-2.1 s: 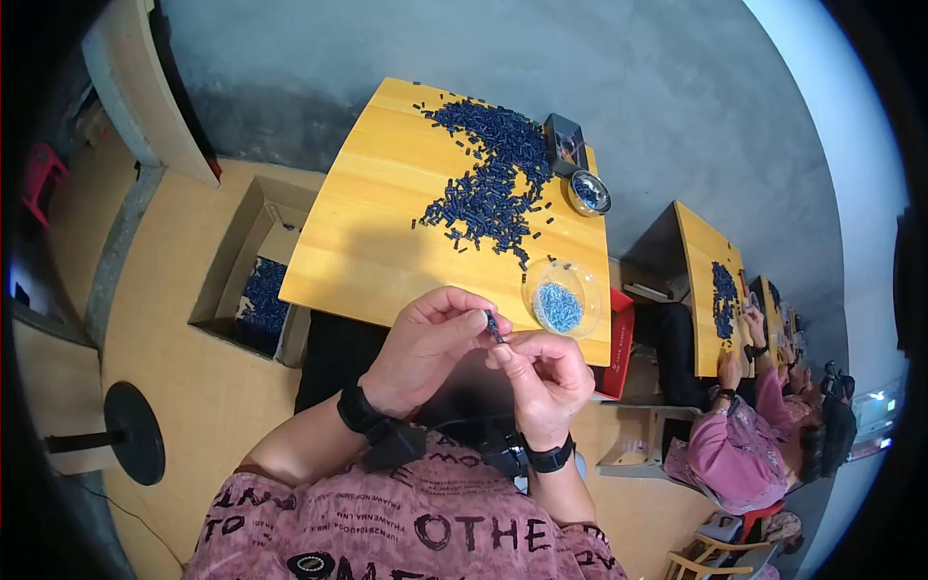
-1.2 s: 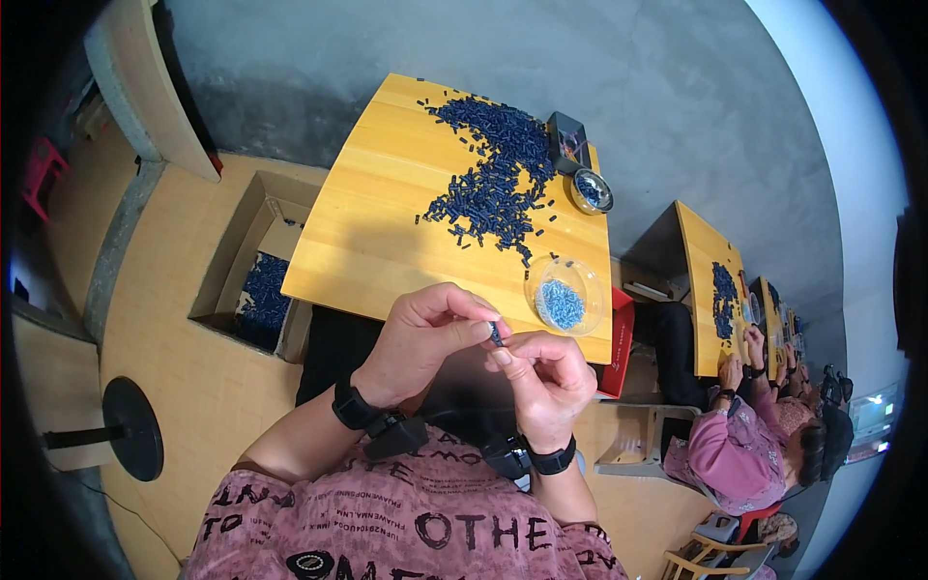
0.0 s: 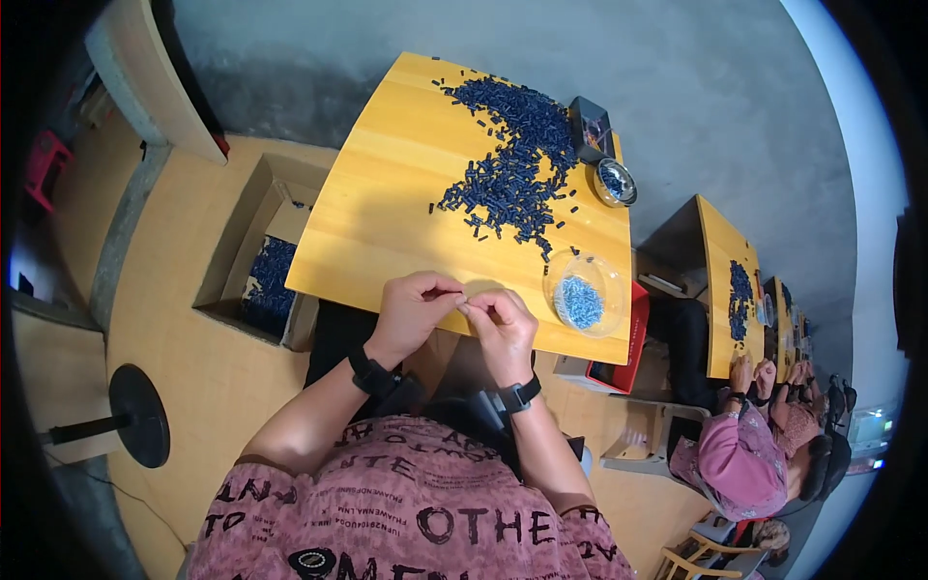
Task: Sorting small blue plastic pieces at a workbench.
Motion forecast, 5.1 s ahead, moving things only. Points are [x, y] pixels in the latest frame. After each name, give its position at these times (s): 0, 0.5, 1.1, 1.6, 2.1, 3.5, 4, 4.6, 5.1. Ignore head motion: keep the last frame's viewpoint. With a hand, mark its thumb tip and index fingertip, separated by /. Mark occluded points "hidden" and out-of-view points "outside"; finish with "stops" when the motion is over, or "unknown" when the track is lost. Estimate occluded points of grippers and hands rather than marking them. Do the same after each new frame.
dark blue plastic shell: hidden hidden hidden hidden hidden [454, 285] [474, 298] [491, 314] [496, 323]
left hand: [459, 299]/[460, 289] [462, 297]/[467, 275] [467, 305]/[477, 285] [464, 299]/[473, 286] [258, 256]/[253, 247] [447, 288]/[455, 280] [464, 303]/[469, 294] [482, 317]/[488, 309] [488, 328]/[493, 318]
right hand: [469, 306]/[478, 307] [469, 295]/[474, 293] [469, 301]/[479, 302] [474, 296]/[479, 293] [472, 212]/[484, 214] [565, 295]/[571, 292] [583, 291]/[584, 288] [529, 319]/[537, 310] [521, 331]/[522, 323]

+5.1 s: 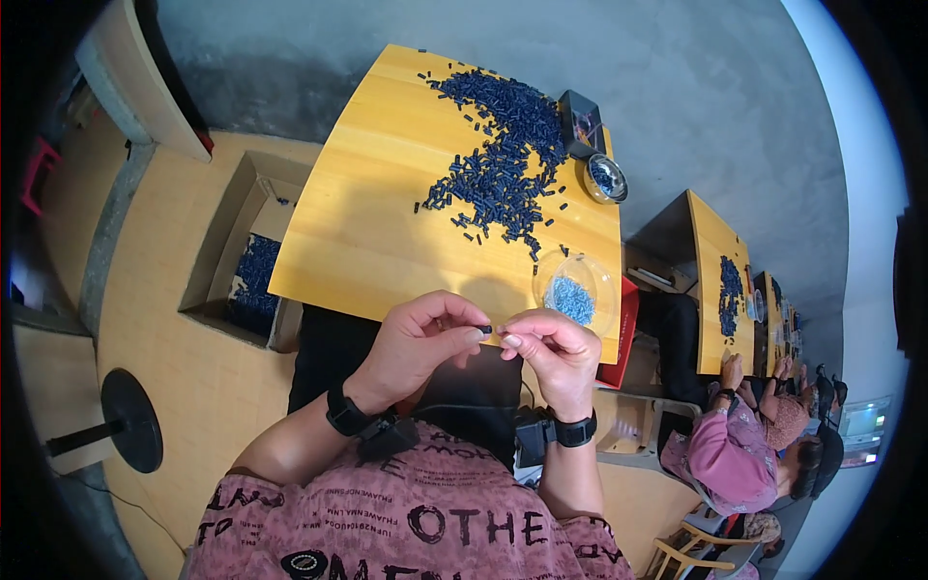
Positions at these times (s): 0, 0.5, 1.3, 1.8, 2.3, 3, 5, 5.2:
dark blue plastic shell: [484, 329] [490, 338] [482, 336] [481, 336] [463, 324] [434, 288] hidden hidden
left hand: [477, 334]/[481, 323] [476, 343]/[483, 334] [472, 334]/[481, 329] [471, 334]/[478, 329] [455, 327]/[459, 323] [422, 284]/[429, 282] [473, 319]/[490, 314] [467, 310]/[483, 304]
right hand: [510, 337]/[512, 328] [504, 344]/[515, 334] [502, 340]/[497, 328] [496, 340]/[490, 328] [472, 327]/[469, 323] [481, 243]/[481, 237] [488, 334]/[486, 327] [482, 324]/[479, 318]

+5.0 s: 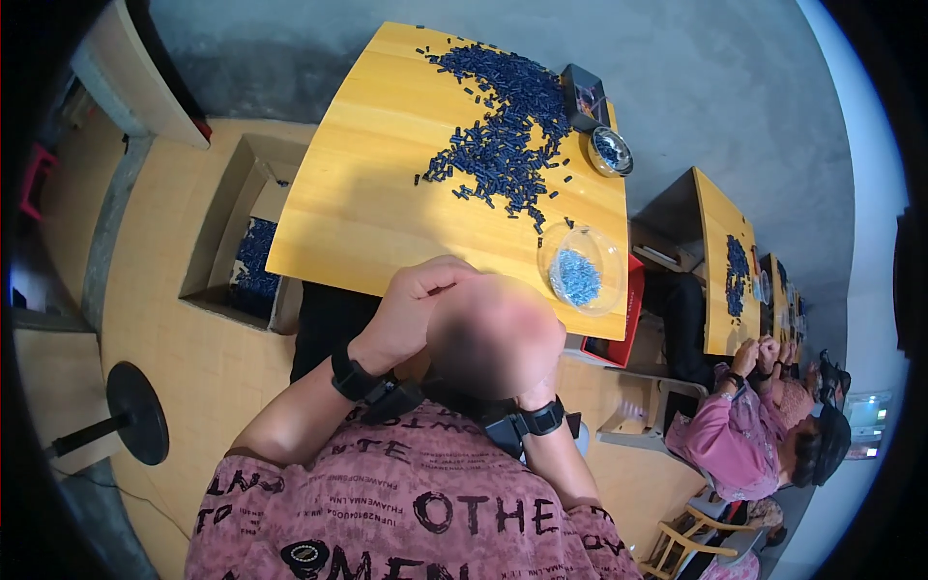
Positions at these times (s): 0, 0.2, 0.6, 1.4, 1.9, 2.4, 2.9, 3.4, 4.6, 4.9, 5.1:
bunch of dark blue plastic pieces: hidden hidden hidden hidden hidden [482, 166] [467, 162] [451, 174] [468, 207] stops
left hand: [475, 292]/[493, 287] [469, 284]/[485, 277] [462, 270]/[466, 246] [464, 276]/[472, 262] [466, 269]/[472, 257] [287, 230]/[284, 222] [296, 215]/[292, 185] [435, 186]/[435, 154] [431, 242]/[452, 229] [412, 238]/[425, 218] [421, 238]/[427, 225]
right hand: [491, 308]/[488, 301] [484, 299]/[482, 292] [470, 277]/[474, 273] [465, 274]/[475, 276] [467, 271]/[476, 273] [483, 227]/[486, 208] [468, 175]/[482, 147] [458, 195]/[457, 176] [578, 284]/[579, 266] [568, 282]/[569, 269] [567, 279]/[568, 271]

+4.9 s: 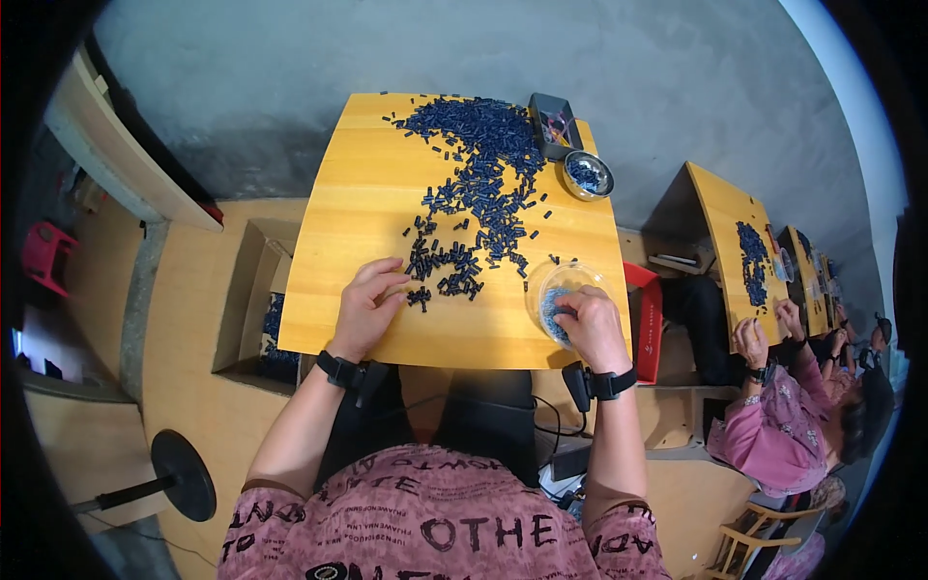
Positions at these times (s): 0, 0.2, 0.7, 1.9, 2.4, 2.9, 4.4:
dark blue plastic shell: hidden [416, 295] [420, 292] [446, 336] [446, 335] hidden [445, 336]
left hand: [404, 302]/[412, 283] [411, 302]/[414, 289] [419, 298]/[417, 288] [440, 344]/[443, 331] [438, 343]/[443, 331] unknown
right hand: [563, 318]/[562, 305] [562, 315]/[562, 306] [564, 317]/[562, 314] [580, 304]/[571, 295] [581, 307]/[579, 296] [561, 299]/[569, 291] [564, 298]/[568, 293]

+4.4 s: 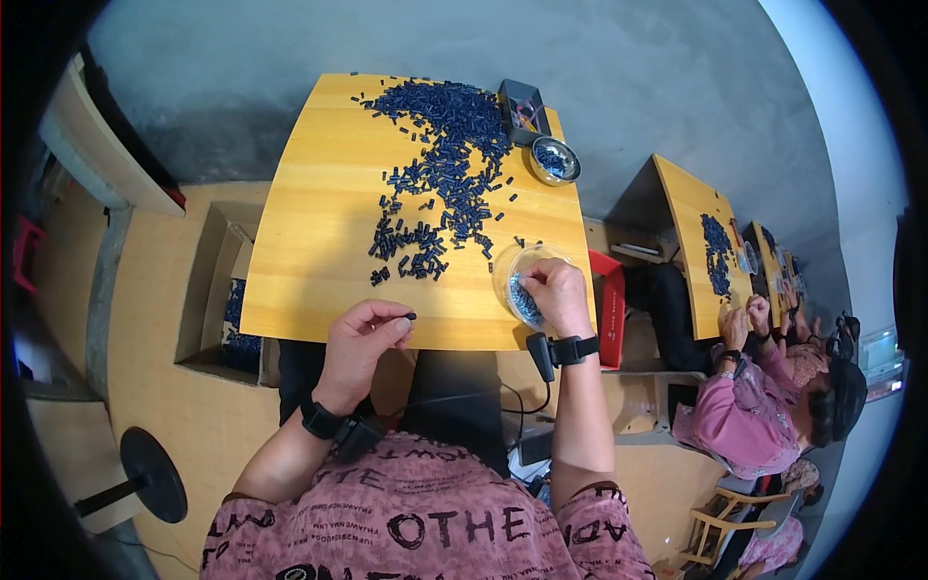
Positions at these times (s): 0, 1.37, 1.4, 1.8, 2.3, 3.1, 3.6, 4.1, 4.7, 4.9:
dark blue plastic shell: [409, 316] [420, 320] [420, 321] [421, 318] [438, 333] [431, 336] [435, 340] [440, 344] [426, 336] [432, 339]
tiny light blue insert: hidden hidden hidden [538, 276] [480, 328] [466, 335] [454, 340] [449, 342] hidden hidden
left hand: [403, 323]/[407, 313] [412, 327]/[417, 317] [412, 327]/[417, 317] [413, 325]/[418, 315] [429, 339]/[435, 328] [424, 344]/[430, 331] unknown
right hand: [527, 280]/[532, 276] [520, 273]/[523, 271] [520, 273]/[523, 270] [539, 275]/[542, 273] [488, 330]/[486, 316] [474, 334]/[465, 328] [464, 338]/[461, 329] [453, 344]/[454, 336] [447, 346]/[450, 337] [440, 348]/[445, 339]

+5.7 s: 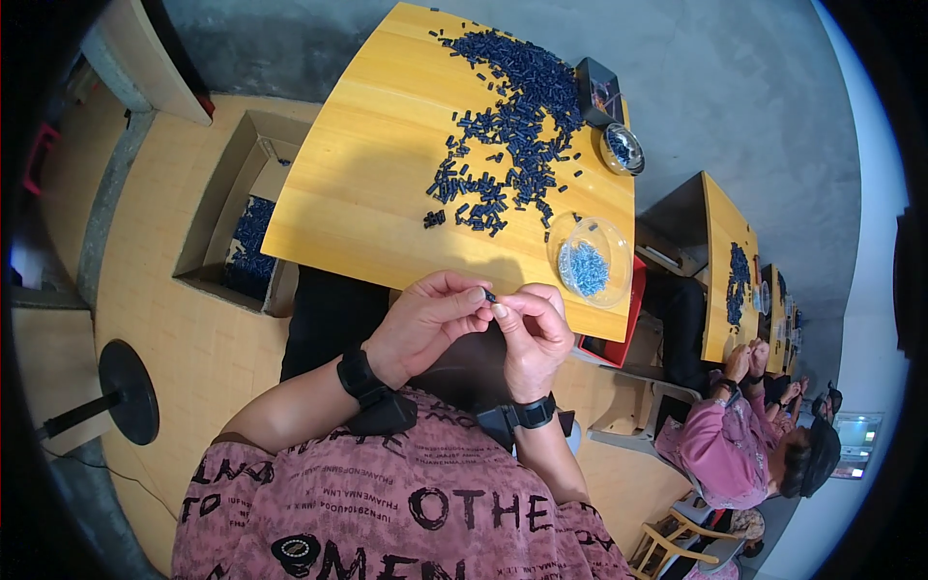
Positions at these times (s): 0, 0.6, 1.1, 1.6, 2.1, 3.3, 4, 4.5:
dark blue plastic shell: [490, 297] [481, 299] [468, 286] [444, 261] [445, 259] [507, 302] [501, 313] [499, 314]
dark blue plastic cap: hidden hidden hidden [477, 235] [474, 241] [512, 313] [504, 322] [504, 324]
left hand: [473, 291]/[484, 287] [469, 291]/[477, 285] [454, 280]/[461, 278] [432, 254]/[438, 251] [431, 251]/[439, 249] [493, 298]/[505, 287] [493, 304]/[496, 298] [489, 303]/[494, 297]
right hand: [496, 307]/[505, 299] [490, 309]/[491, 297] [480, 290]/[477, 282] [487, 240]/[488, 234] [484, 246]/[487, 240] [517, 326]/[522, 317] [511, 331]/[515, 327] [510, 332]/[514, 326]

